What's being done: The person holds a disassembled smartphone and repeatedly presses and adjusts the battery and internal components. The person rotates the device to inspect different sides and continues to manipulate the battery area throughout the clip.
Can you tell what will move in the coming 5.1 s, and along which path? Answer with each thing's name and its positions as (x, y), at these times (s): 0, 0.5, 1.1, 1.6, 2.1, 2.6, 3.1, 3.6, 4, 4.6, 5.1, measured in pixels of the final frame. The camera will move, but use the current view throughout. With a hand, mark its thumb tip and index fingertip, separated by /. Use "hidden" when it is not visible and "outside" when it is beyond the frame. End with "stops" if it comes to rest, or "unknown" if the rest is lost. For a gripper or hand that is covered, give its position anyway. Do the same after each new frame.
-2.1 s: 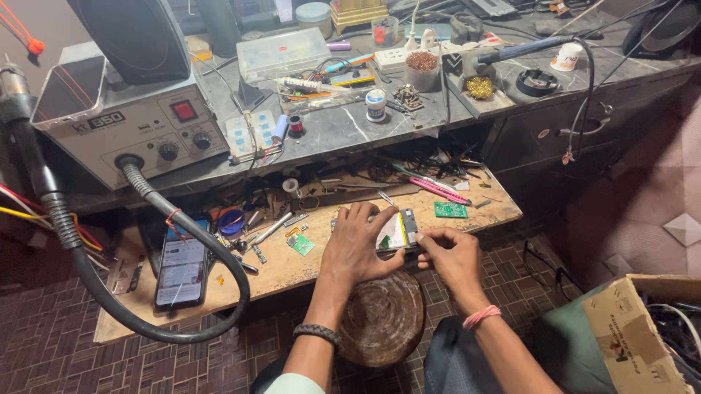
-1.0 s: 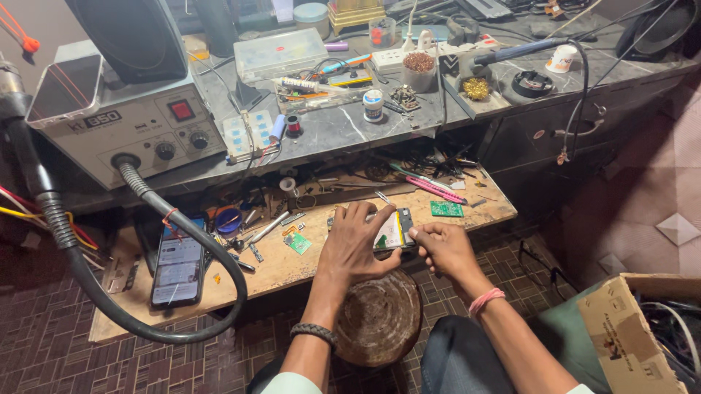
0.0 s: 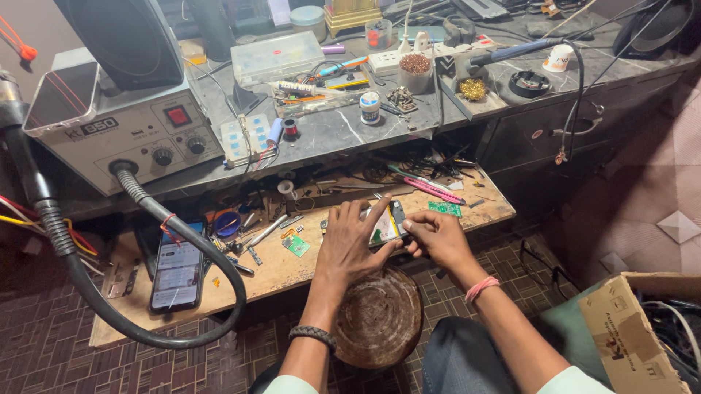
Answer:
small black phone speaker module: (399, 217) (397, 218) (400, 219) (401, 218) (400, 211) (393, 214) (397, 210) (399, 211) (395, 196) (360, 191) (383, 199)
left hand: (399, 244)/(386, 191) (397, 245)/(377, 199) (398, 202)/(391, 204) (396, 229)/(395, 212) (396, 238)/(399, 219) (405, 232)/(392, 193) (406, 229)/(400, 185) (407, 229)/(399, 188) (403, 206)/(388, 175) (343, 190)/(362, 178) (391, 206)/(379, 188)

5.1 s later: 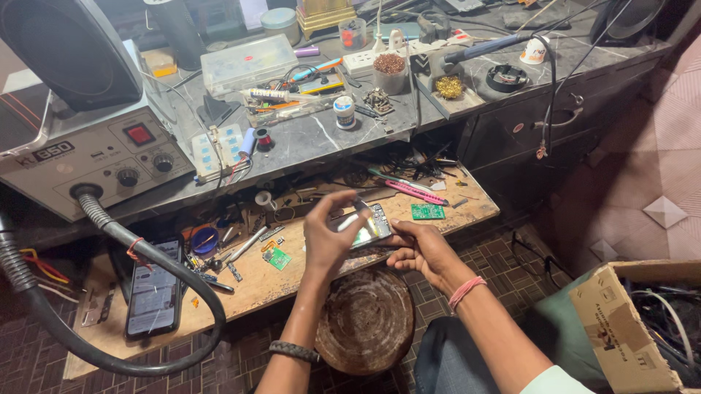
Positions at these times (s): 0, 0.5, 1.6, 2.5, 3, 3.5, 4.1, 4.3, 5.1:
disassembled smartphone: (353, 230) (351, 229) (350, 233) (353, 232) (352, 231) (352, 232) (355, 227) (350, 225) (328, 226)
small black phone speaker module: (360, 206) (366, 211) (378, 218) (384, 217) (385, 217) (383, 218) (385, 214) (384, 210) (335, 235)
left hand: (368, 212)/(356, 195) (375, 222)/(360, 195) (385, 240)/(382, 197) (381, 203)/(380, 198) (382, 202)/(382, 195) (383, 201)/(378, 199) (375, 247)/(376, 218) (371, 240)/(379, 217) (327, 238)/(324, 225)
right hand: (398, 221)/(390, 231) (398, 219)/(391, 232) (389, 226)/(384, 238) (388, 225)/(380, 232) (386, 230)/(380, 229) (387, 231)/(378, 228) (392, 228)/(387, 233) (391, 224)/(392, 230) (359, 242)/(349, 222)

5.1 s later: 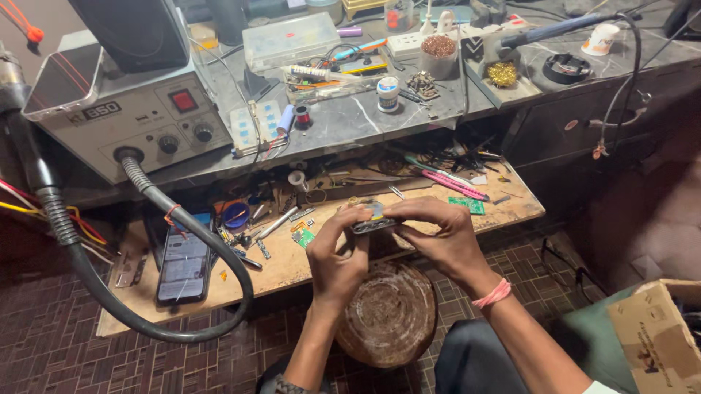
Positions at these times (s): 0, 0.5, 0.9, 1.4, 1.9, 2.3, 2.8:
disassembled smartphone: (367, 213) (365, 215) (363, 217) (361, 217) (364, 225) (365, 228) (388, 198)
small black phone speaker module: (373, 223) (371, 227) (370, 228) (371, 226) (377, 242) (371, 257) (380, 227)
left hand: (365, 226)/(364, 212) (361, 241)/(354, 221) (359, 243)/(353, 221) (352, 243)/(350, 226) (361, 261)/(359, 243) (339, 267)/(341, 254) (369, 211)/(375, 209)
right hand: (397, 233)/(390, 212) (396, 235)/(384, 215) (396, 234)/(383, 217) (388, 237)/(383, 215) (388, 221)/(377, 226) (381, 236)/(378, 236) (398, 212)/(393, 209)

